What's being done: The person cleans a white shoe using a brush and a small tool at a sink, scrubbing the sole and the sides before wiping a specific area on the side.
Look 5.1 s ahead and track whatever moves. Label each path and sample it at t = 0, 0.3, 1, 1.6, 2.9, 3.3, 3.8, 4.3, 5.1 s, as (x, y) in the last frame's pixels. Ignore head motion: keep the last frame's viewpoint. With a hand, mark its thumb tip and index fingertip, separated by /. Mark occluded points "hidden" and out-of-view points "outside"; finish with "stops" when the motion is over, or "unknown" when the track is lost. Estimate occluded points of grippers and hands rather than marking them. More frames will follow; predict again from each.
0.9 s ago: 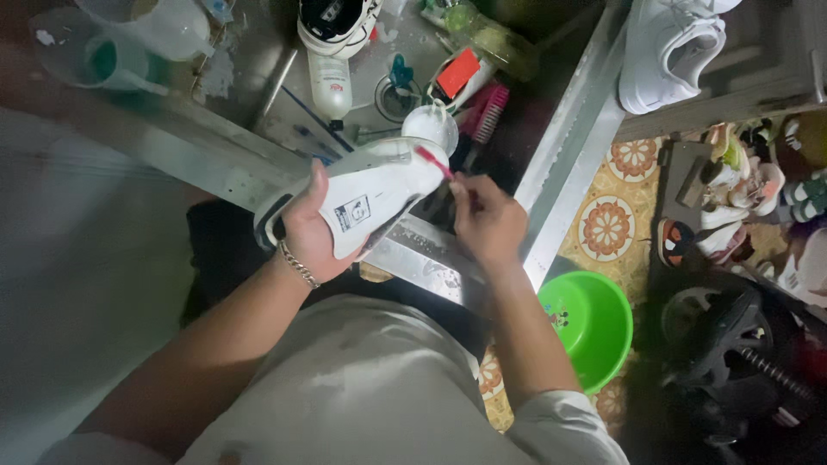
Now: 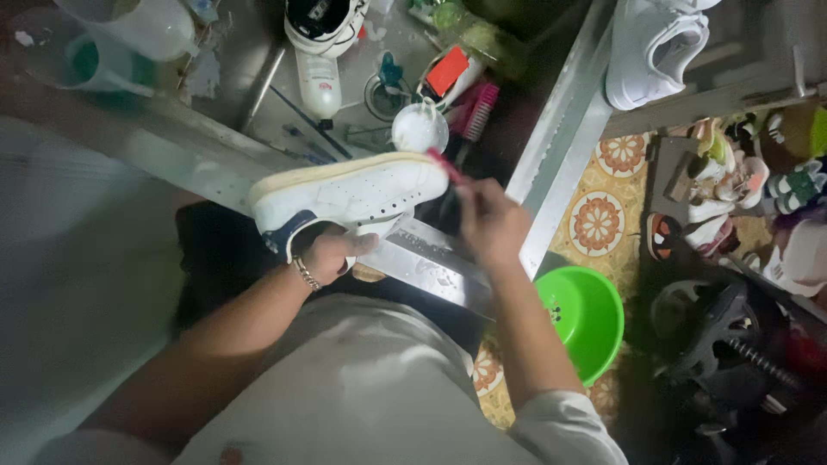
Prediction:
white sneaker with navy heel: (351, 196) (353, 205) (356, 209) (352, 206) (344, 201) (370, 205) (358, 207) stops
pink toothbrush: (451, 171) (443, 182) (414, 218) (416, 220) (109, 53) (361, 120) (422, 205) (382, 226) (392, 230)
left hand: (393, 231)/(392, 207) (394, 256)/(392, 242) (405, 270)/(396, 263) (400, 267)/(396, 224) (410, 258)/(412, 240) (405, 271)/(411, 267) (408, 282)/(391, 276) (398, 284)/(394, 268) (393, 288)/(396, 256)
right hand: (455, 190)/(458, 197) (449, 202)/(452, 209) (437, 230)/(439, 234) (432, 234)/(434, 238) (169, 42)/(167, 56) (384, 136)/(383, 135) (438, 222)/(440, 226) (415, 231)/(414, 238) (423, 232)/(422, 241)

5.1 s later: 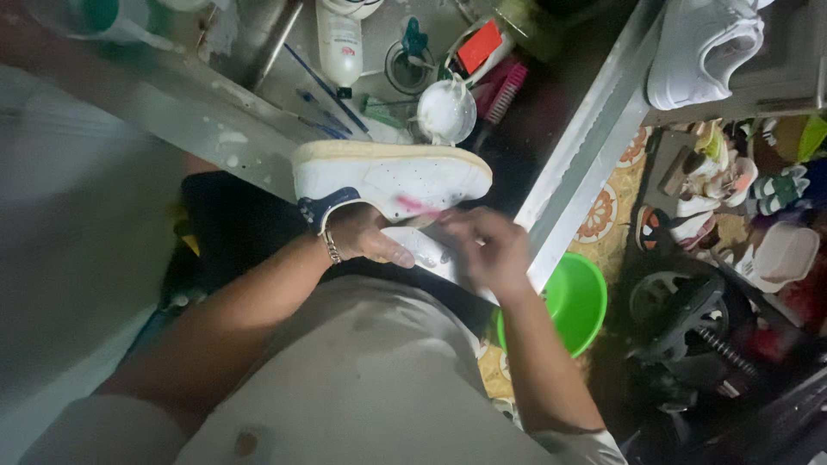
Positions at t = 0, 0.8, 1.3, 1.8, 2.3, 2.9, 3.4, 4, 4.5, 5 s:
white sneaker with navy heel: (388, 182) (389, 178) (396, 176) (388, 167) (386, 178) (395, 177) (396, 176) (386, 182) (378, 179) (385, 202)
pink toothbrush: (428, 212) (429, 169) (403, 197) (351, 184) (367, 163) (405, 147) (382, 188) (443, 187) (482, 185) (445, 158)
left hand: (422, 270)/(423, 237) (421, 268)/(417, 246) (417, 268)/(406, 257) (415, 265)/(417, 250) (421, 262)/(416, 256) (433, 266)/(423, 251) (423, 266)/(412, 252) (429, 266)/(411, 257) (410, 257)/(414, 206) (354, 168)/(375, 162)
right hand: (460, 216)/(457, 225) (449, 184)/(448, 188) (433, 198)/(428, 206) (397, 189)/(392, 188) (400, 178)/(388, 175) (426, 169)/(422, 171) (426, 196)/(423, 205) (472, 210)/(472, 217) (488, 212)/(486, 217) (463, 180)/(462, 185)

